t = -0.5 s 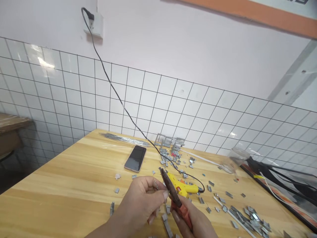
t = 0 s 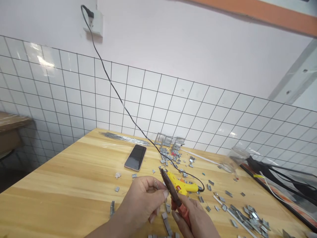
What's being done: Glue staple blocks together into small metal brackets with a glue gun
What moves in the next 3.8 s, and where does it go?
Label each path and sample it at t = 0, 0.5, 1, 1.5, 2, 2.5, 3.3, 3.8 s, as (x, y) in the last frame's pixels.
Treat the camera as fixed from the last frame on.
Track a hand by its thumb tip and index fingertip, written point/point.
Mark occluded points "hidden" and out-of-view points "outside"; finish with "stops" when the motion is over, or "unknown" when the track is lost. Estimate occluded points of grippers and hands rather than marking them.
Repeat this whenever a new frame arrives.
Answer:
small wire cross with blue bead: (163, 192) (164, 190) (163, 192) (163, 191) (165, 193) (163, 198) (167, 197) (163, 191)
left hand: (172, 190)/(165, 195) (170, 193)/(165, 196) (170, 194)/(164, 197) (169, 194)/(164, 197) (170, 195)/(167, 204) (168, 181)/(172, 203) (169, 197)/(169, 207) (168, 191)/(166, 200)
right hand: (172, 212)/(170, 208) (170, 217)/(164, 212) unknown

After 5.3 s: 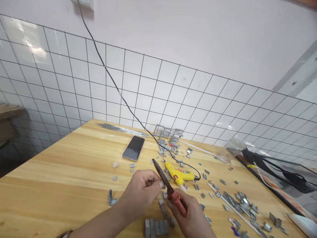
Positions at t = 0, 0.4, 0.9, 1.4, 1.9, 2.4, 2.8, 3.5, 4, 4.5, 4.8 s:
left hand: (163, 183)/(160, 190) (164, 185)/(160, 192) (164, 185)/(160, 194) (158, 180)/(158, 190) (157, 182)/(158, 193) (163, 185)/(164, 196) (158, 182)/(155, 191) (157, 180)/(158, 192) (159, 183)/(162, 195) (161, 182)/(160, 195) (163, 186)/(160, 192)
right hand: (167, 196)/(172, 207) (168, 206)/(171, 211) (166, 201)/(170, 209) (164, 201)/(167, 204) (166, 207)/(169, 208) (167, 195)/(172, 207) (165, 214)/(168, 211) (163, 205)/(166, 206) (166, 194)/(171, 208) (169, 193)/(172, 200) (161, 207)/(167, 217)

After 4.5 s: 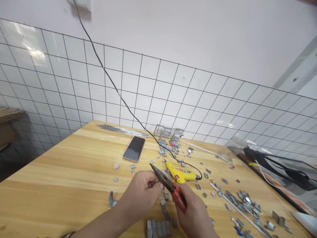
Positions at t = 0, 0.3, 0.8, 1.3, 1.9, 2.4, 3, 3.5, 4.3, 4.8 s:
red-handled needle-nose pliers: (173, 190) (173, 196) (183, 178) (186, 183) (179, 196) (187, 197) (210, 206) (195, 198) stops
small wire cross with blue bead: (161, 184) (163, 186) (165, 183) (162, 179) (141, 192) (137, 194) (122, 183) (141, 214) outside outside
left hand: (162, 183)/(161, 196) (164, 187)/(161, 193) (170, 180)/(167, 189) (168, 179)/(164, 178) (147, 193)/(142, 191) (142, 195)/(136, 195) (129, 184)/(122, 183) (151, 214)/(141, 214) (155, 236)/(151, 224) outside
right hand: (171, 194)/(173, 201) (163, 209)/(169, 218) (174, 190)/(169, 188) (184, 198)/(181, 193) (183, 205)/(182, 203) (193, 210)/(188, 201) (219, 219)/(214, 206) (166, 237)/(164, 227) outside outside/(155, 237)

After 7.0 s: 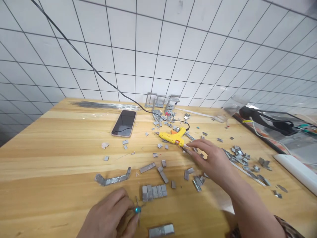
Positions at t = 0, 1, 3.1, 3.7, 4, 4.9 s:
yellow hot glue gun: (173, 138) (190, 159) (238, 153) (207, 164) (208, 163) (232, 159)
right hand: (190, 149)/(185, 148) (196, 157)/(192, 152) (215, 156)/(211, 156) (198, 177)/(192, 184) (198, 178)/(190, 182) (221, 174)/(207, 173)

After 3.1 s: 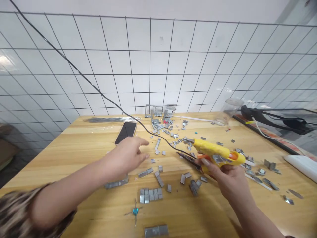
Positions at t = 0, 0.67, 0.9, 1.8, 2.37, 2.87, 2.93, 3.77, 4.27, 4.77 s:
yellow hot glue gun: (217, 153) (188, 164) (189, 164) (206, 158) (184, 188) (183, 187) (183, 187) (184, 191) (178, 187) (174, 185)
left hand: (147, 154)/(149, 146) (164, 171)/(160, 164) (165, 166)/(160, 169) (143, 127)/(150, 128) (138, 201)/(145, 196) (142, 203)/(147, 196) (142, 203)/(146, 198) (139, 199)/(144, 195) (138, 200)/(145, 194) (138, 202)/(145, 194)
right hand: (202, 158)/(200, 158) (182, 176)/(181, 185) (183, 178)/(181, 184) (201, 172)/(194, 174) (189, 193)/(177, 186) (186, 193)/(179, 184) (186, 193)/(179, 184) (190, 198)/(182, 186) (180, 193)/(176, 185) (179, 190)/(173, 184)

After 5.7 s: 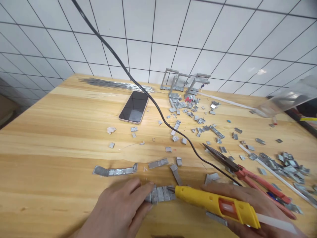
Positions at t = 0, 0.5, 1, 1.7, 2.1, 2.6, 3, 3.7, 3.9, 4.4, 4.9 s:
yellow hot glue gun: (218, 204) (215, 202) (220, 196) (208, 196) (221, 194) (210, 199) (214, 201) (205, 200) (209, 202) (208, 204) (207, 205)
right hand: (219, 214)/(203, 191) (213, 208)/(199, 188) (222, 204)/(212, 190) (210, 201)/(196, 188) (219, 200)/(209, 189) (210, 208)/(201, 206) (212, 211)/(200, 198) (208, 213)/(192, 203) (210, 213)/(196, 203) (211, 216)/(194, 205) (208, 213)/(198, 215)

